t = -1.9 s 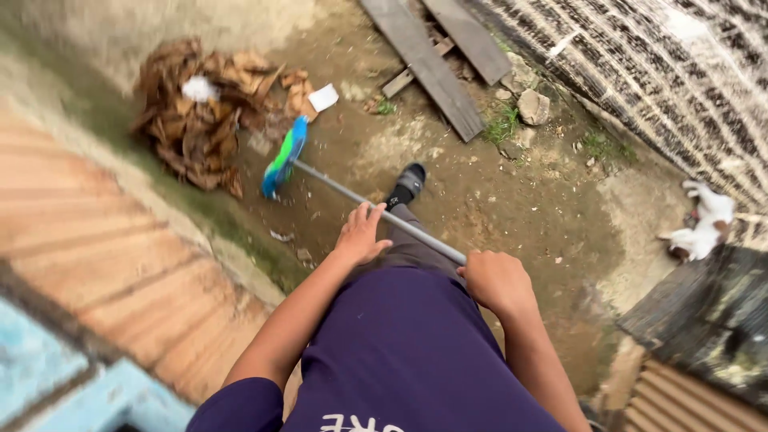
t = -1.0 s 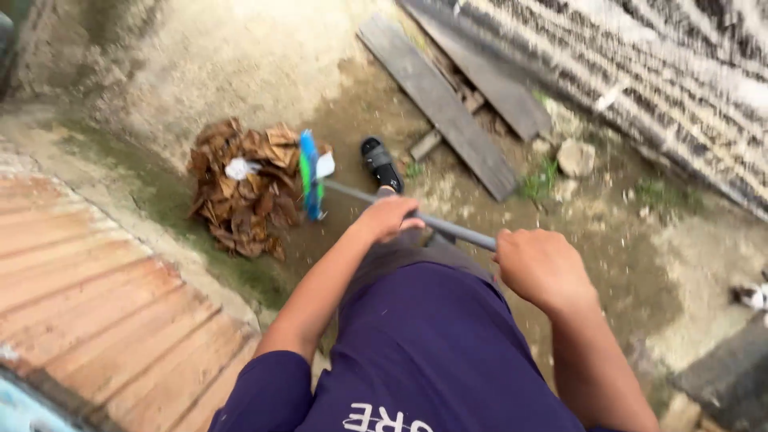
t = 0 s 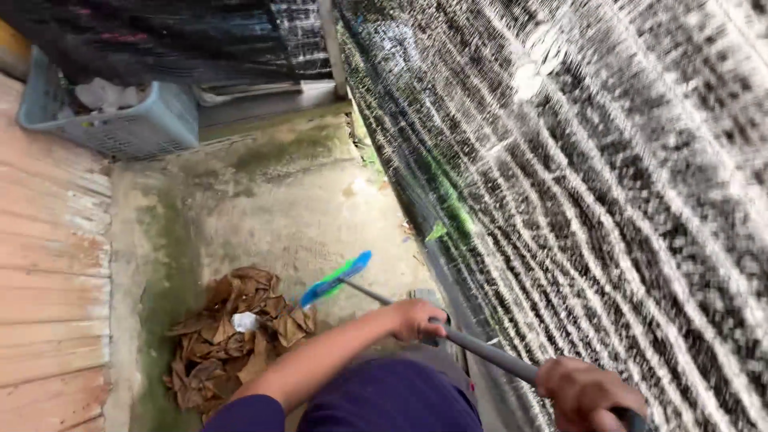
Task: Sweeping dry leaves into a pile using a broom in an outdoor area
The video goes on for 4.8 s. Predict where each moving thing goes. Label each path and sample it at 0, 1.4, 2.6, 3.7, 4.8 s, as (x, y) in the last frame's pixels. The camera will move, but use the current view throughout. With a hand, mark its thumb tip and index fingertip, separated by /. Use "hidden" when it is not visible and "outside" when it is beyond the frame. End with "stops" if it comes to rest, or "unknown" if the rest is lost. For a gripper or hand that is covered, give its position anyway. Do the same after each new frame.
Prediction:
blue and green broom with gray handle: (386, 301) (267, 173) (181, 276) (213, 249) (210, 203)
pile of dry brown leaves: (238, 336) (238, 336) (140, 344) (167, 346) (167, 346)
left hand: (446, 333)/(432, 328) (303, 152)/(305, 160) (219, 228)/(213, 229) (143, 203)/(149, 206) (172, 155)/(177, 158)
right hand: (603, 416)/(590, 424) (292, 45)/(313, 47) (106, 118)/(122, 114) (105, 174)/(111, 189) (81, 22)/(93, 34)

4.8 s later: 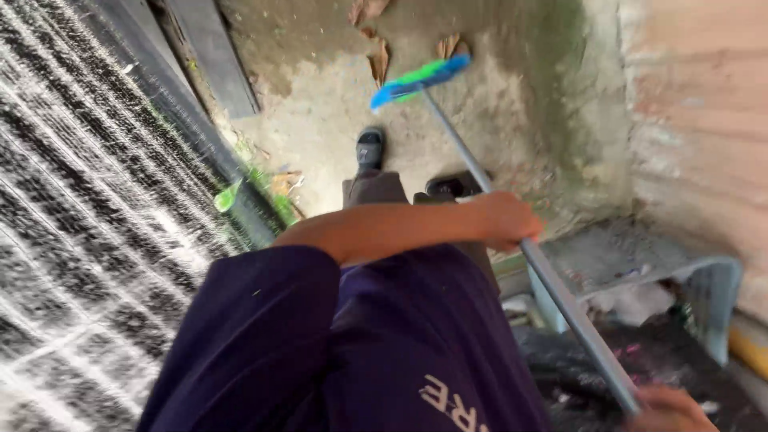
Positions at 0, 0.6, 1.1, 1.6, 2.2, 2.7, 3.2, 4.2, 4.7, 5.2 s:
blue and green broom with gray handle: (480, 178) (463, 138) (439, 153) (441, 20) (504, 132) outside (462, 9) outside outside outside
pile of dry brown leaves: (374, 18) outside outside outside outside outside outside outside outside outside
left hand: (528, 239)/(521, 236) (484, 196)/(485, 195) (434, 199)/(433, 180) (345, 196)/(337, 183) (339, 169)/(333, 157) (366, 198)/(359, 188) (364, 176)/(359, 163) (273, 193)/(271, 185) (289, 191)/(290, 183) (282, 203)/(283, 200)
right hand: (662, 408)/(646, 391) (601, 410)/(550, 382) (494, 322)/(490, 314) (497, 153)/(497, 176) (565, 303)/(564, 275) (555, 150)/(548, 133) (549, 184)/(549, 205) (394, 83)/(391, 120) (379, 30)/(402, 40) outside

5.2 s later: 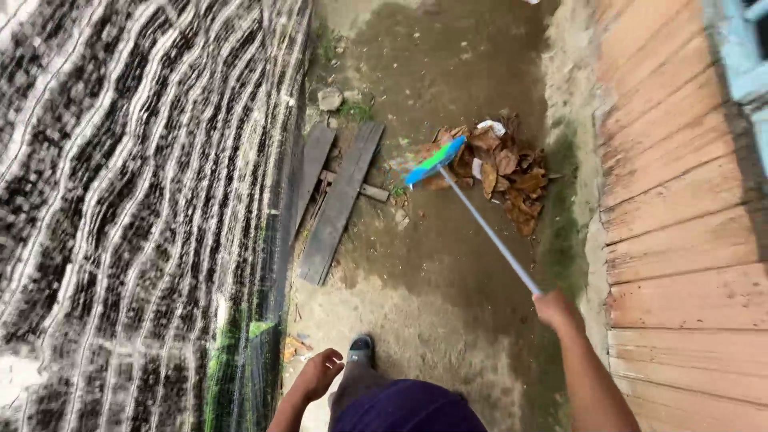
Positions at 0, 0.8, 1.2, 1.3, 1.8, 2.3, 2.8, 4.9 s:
blue and green broom with gray handle: (486, 226) (533, 388) (552, 328) (554, 302) (544, 290) (509, 262) (544, 269) hidden
pile of dry brown leaves: (494, 166) (494, 166) (494, 166) (538, 193) (535, 182) (485, 161) stops
left hand: (344, 362)/(343, 360) (422, 357)/(423, 353) (427, 374)/(426, 364) (426, 385)/(421, 374) (416, 395)/(409, 386) (425, 307)/(422, 301) (403, 291)/(401, 289) (501, 303)/(498, 299)
right hand: (532, 294)/(542, 307) outside outside (563, 404)/(553, 426) outside/(548, 428) (516, 356)/(514, 377) (558, 388)/(554, 421) unknown

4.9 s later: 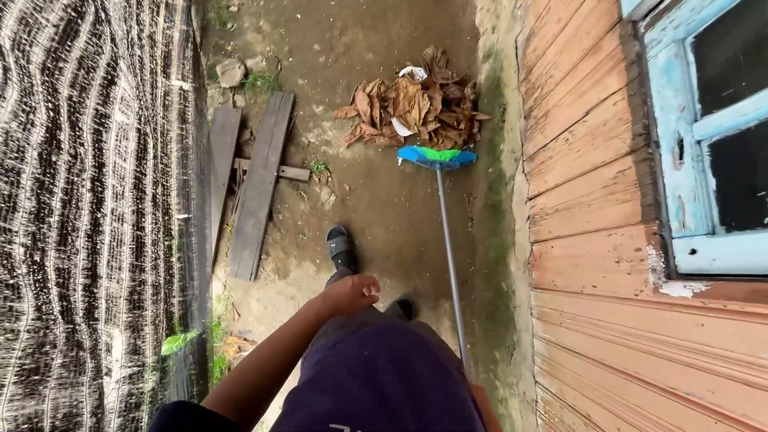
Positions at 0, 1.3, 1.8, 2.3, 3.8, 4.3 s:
blue and green broom with gray handle: hidden (438, 153) (412, 218) (367, 194) (354, 103) (378, 166)
pile of dry brown leaves: (414, 110) (376, 71) (404, 65) (404, 65) (415, 44) (426, 38)
left hand: (378, 298)/(379, 292) (323, 276)/(323, 270) (372, 282)/(374, 274) (365, 253)/(365, 273) (325, 178)/(320, 197) (347, 258)/(336, 278)

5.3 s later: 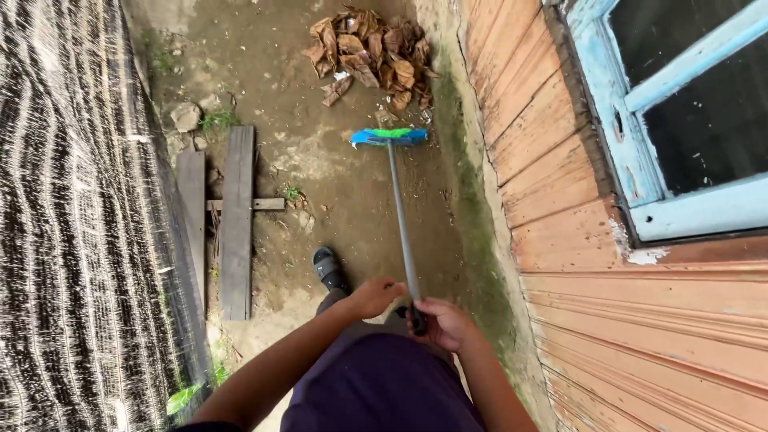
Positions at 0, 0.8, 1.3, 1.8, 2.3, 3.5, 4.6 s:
blue and green broom with gray handle: (402, 224) (420, 188) (378, 122) (354, 166) (367, 122) (370, 116) (377, 163)
pile of dry brown leaves: (372, 54) (372, 54) (330, 31) (315, 22) (316, 32) (328, 32) (361, 38)
left hand: (406, 283)/(398, 297) (322, 256)/(326, 264) (281, 250)/(288, 255) (296, 245)/(302, 250) (293, 254)/(299, 261) (276, 258)/(282, 265) (323, 248)/(327, 254)
right hand: (416, 300)/(414, 306) (467, 274)/(470, 300) (415, 200)/(415, 221) (386, 238)/(390, 252) (412, 216)/(414, 234) (401, 202)/(399, 219) (412, 232)/(410, 246)

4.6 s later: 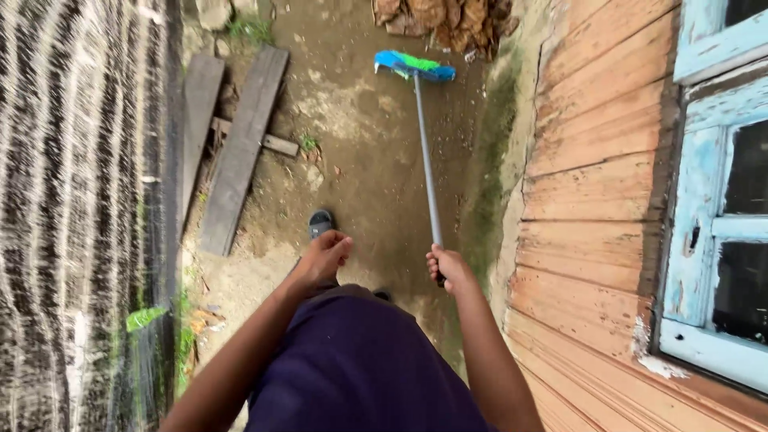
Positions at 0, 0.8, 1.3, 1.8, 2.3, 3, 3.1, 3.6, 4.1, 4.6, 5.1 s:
blue and green broom with gray handle: (427, 164) (444, 222) (436, 220) (432, 194) (467, 165) (494, 67) (478, 83) (400, 90) (401, 67) (405, 66) (349, 87)
pile of dry brown leaves: (444, 19) (444, 19) (444, 19) (444, 19) (444, 19) outside outside stops
left hand: (351, 240)/(351, 244) (399, 288)/(394, 292) (394, 282)/(390, 286) (380, 226)/(375, 226) (349, 188)/(348, 186) (375, 152)/(372, 162) (374, 145)/(371, 153) (314, 148)/(315, 155) (317, 151)/(319, 158) (406, 113)/(402, 132) (294, 160)/(289, 166)
right hand: (436, 246)/(430, 259) (457, 313)/(454, 324) (440, 314)/(440, 328) (442, 296)/(444, 317) (479, 273)/(476, 304) (497, 170)/(493, 196) (481, 187)/(479, 212) (402, 150)/(403, 161) (405, 120)/(407, 128) (403, 119)/(387, 150) (417, 142)/(410, 148)

